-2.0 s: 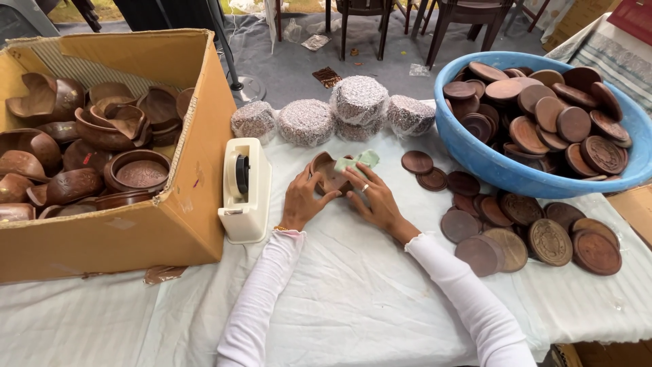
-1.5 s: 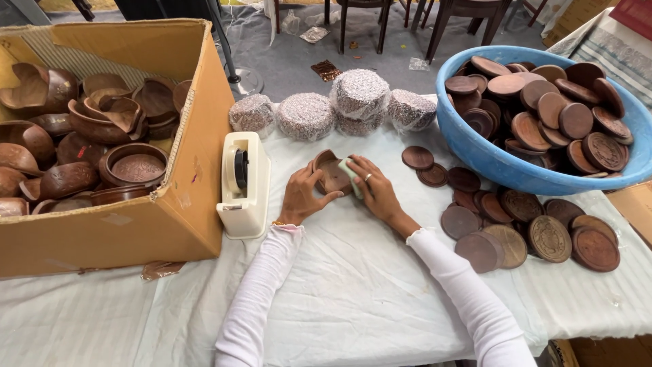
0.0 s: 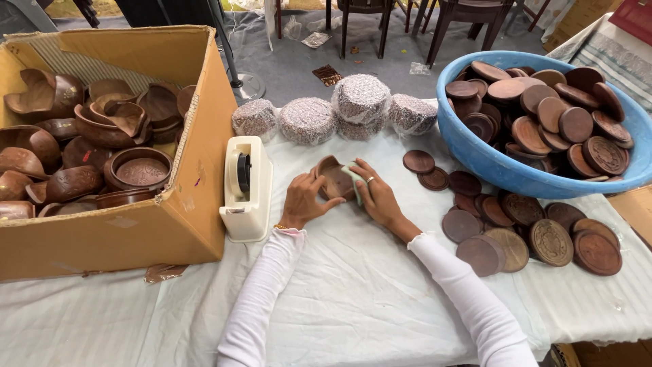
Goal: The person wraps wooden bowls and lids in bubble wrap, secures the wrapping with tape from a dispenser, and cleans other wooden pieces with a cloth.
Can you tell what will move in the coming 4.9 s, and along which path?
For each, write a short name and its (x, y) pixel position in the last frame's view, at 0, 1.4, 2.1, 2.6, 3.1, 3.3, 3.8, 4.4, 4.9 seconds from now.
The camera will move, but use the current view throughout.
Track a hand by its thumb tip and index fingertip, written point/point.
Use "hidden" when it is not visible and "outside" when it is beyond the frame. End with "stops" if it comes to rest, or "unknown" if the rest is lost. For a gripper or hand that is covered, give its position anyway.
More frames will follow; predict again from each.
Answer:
light green cloth: (354, 181) (345, 182) (346, 189) (346, 187) (345, 181) (350, 180) (387, 156) (352, 153) (334, 175)
left hand: (344, 201)/(322, 183) outside outside outside outside outside (340, 197)/(330, 173) (346, 189)/(343, 173) (344, 185)/(331, 168)
right hand: (358, 180)/(351, 166) (352, 196)/(345, 180) (349, 197)/(344, 184) (349, 194)/(345, 181) (348, 189)/(345, 176) (353, 184)/(350, 173) (397, 155)/(395, 141) (363, 161)/(354, 145) (342, 188)/(332, 168)

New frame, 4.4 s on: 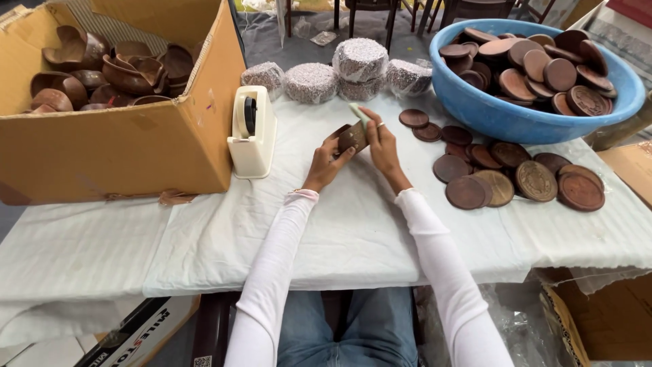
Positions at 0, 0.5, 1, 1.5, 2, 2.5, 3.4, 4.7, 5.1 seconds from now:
wooden bowl with notched rim: (348, 138) (338, 140) (346, 144) (344, 144) (350, 147) (335, 140) (334, 136) (348, 144) (350, 143)
light green cloth: (360, 115) (342, 128) (346, 129) (344, 119) (356, 119) (328, 141) (328, 136) (361, 119) (341, 125)
left hand: (353, 148)/(350, 135) (351, 146)/(340, 131) (362, 164)/(353, 155) (354, 165)/(344, 167) (354, 164)/(348, 162) (352, 159)/(345, 145) (346, 157)/(340, 141) (348, 160)/(346, 156) (352, 158)/(346, 153)
right hand: (369, 122)/(361, 109) (348, 141)/(341, 121) (353, 138)/(346, 123) (350, 127)/(344, 113) (365, 125)/(358, 113) (329, 158)/(319, 144) (327, 156)/(316, 140) (363, 121)/(360, 109) (331, 155)/(322, 135)

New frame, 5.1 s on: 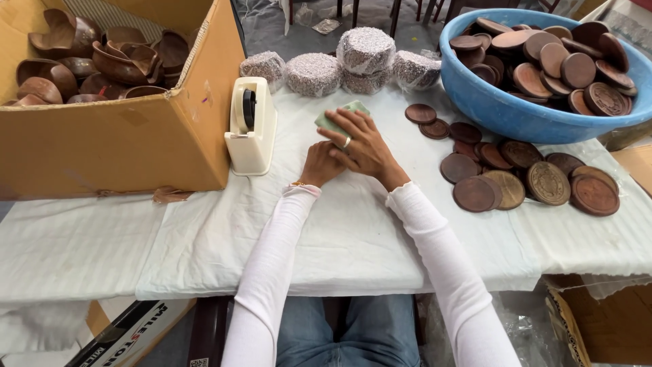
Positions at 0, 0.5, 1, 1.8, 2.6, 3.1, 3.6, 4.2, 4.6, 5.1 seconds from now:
light green cloth: (339, 118) (354, 110) (334, 124) (348, 109) (360, 112) (333, 112) (348, 106) (354, 113) (342, 106) (354, 110)
right hand: (329, 150)/(320, 128) (367, 107)/(351, 104) (334, 147)/(319, 134) (357, 114)/(348, 101) (372, 105)/(359, 104) (335, 131)/(325, 113) (354, 116)/(347, 98) (365, 106)/(351, 106) (341, 124)/(339, 102) (369, 105)/(352, 103)

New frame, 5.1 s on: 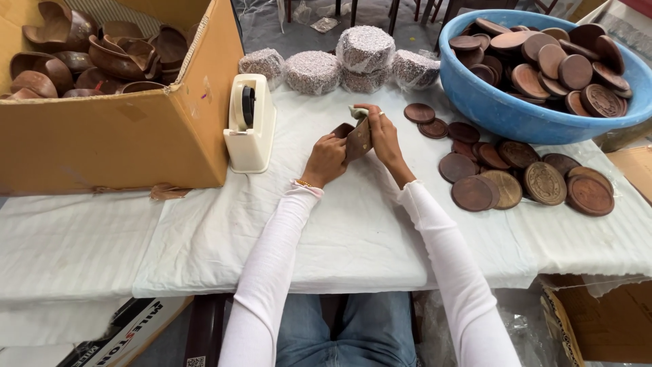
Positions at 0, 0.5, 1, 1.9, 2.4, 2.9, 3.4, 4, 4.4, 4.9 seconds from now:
wooden bowl with notched rim: (354, 139) (334, 129) (358, 142) (351, 141) (344, 129) (339, 131) (337, 133) (335, 128) (325, 122) (332, 124)
light green cloth: (359, 112) (333, 123) (361, 117) (352, 115) (364, 116) (352, 112) (342, 114) (359, 124) (331, 127) (348, 120)
left hand: (347, 153)/(350, 147) (346, 147)/(335, 135) (344, 154)/(353, 147) (346, 153)/(347, 149) (361, 158)/(355, 140) (356, 162)/(354, 143) (355, 158)/(350, 145) (350, 157)/(352, 143) (342, 155)/(339, 127) (350, 155)/(348, 147)
right hand: (373, 107)/(357, 105) (326, 153)/(316, 132) (374, 108)/(358, 109) (363, 113)/(351, 107) (375, 115)/(369, 98) (356, 122)/(352, 98) (336, 139)/(324, 121) (359, 129)/(365, 110) (332, 144)/(323, 122) (350, 128)/(350, 105)

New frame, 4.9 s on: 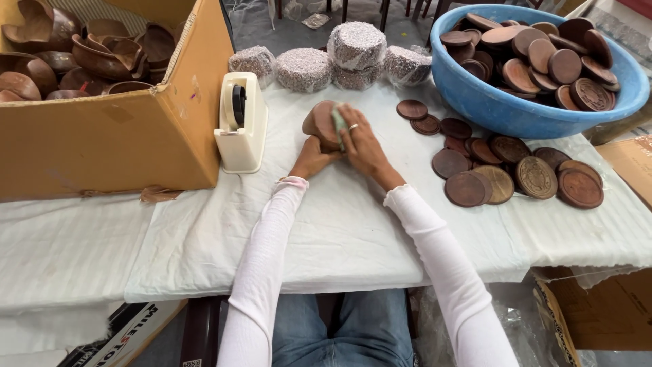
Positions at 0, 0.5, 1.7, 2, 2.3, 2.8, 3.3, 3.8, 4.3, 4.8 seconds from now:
wooden bowl with notched rim: (322, 124) (332, 127) (322, 120) (328, 122) (319, 121) (321, 122) (323, 117) (338, 128) (319, 123) (333, 134)
light green cloth: (338, 120) (348, 112) (330, 115) (351, 114) (330, 115) (338, 118) (328, 122) (351, 112) (337, 120) (334, 113)
left hand: (341, 155)/(339, 147) (345, 158)/(334, 157) (335, 152)/(332, 149) (344, 153)/(336, 149) (333, 151)/(329, 151) (337, 153)/(332, 147) (334, 151)/(333, 145) (342, 157)/(333, 158) (337, 150)/(333, 144) (337, 156)/(333, 155)
right hand: (341, 128)/(340, 105) (352, 116)/(352, 91) (325, 132)/(320, 105) (350, 123)/(357, 101) (321, 132)/(320, 104) (340, 127)/(341, 102) (325, 142)/(317, 115) (356, 108)/(352, 93) (340, 131)/(342, 109) (330, 134)/(326, 110)

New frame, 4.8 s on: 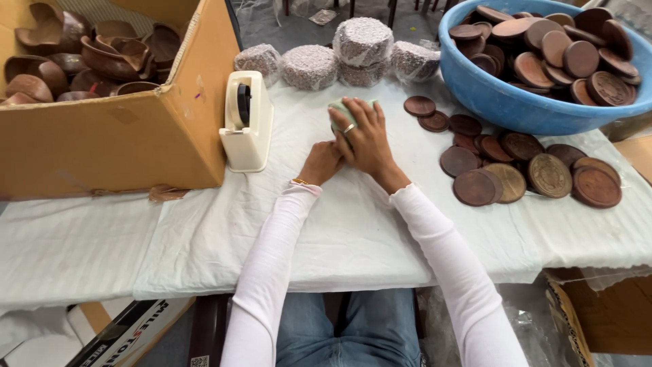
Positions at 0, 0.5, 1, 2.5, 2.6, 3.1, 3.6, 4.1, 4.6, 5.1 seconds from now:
wooden bowl with notched rim: (341, 131) (354, 128) (340, 127) (355, 138) (352, 139) (341, 135) (340, 137) (350, 138) (337, 137) (349, 134)
light green cloth: (342, 110) (377, 122) (337, 114) (358, 108) (359, 109) (346, 106) (349, 109) (359, 115) (336, 117) (361, 108)
left hand: (345, 154)/(340, 152) (360, 165)/(340, 159) (348, 157)/(345, 146) (357, 149)/(353, 145) (355, 153)/(352, 146) (352, 147)/(345, 144) (354, 152)/(345, 139) (355, 152)/(355, 139) (356, 151)/(345, 140) (360, 149)/(350, 139)
right hand: (337, 132)/(333, 108) (384, 106)/(369, 109) (325, 141)/(322, 116) (370, 106)/(359, 104) (365, 109)/(358, 101) (343, 118)/(340, 97) (348, 124)/(344, 103) (363, 110)/(353, 107) (331, 144)/(324, 120) (366, 109)/(362, 98)

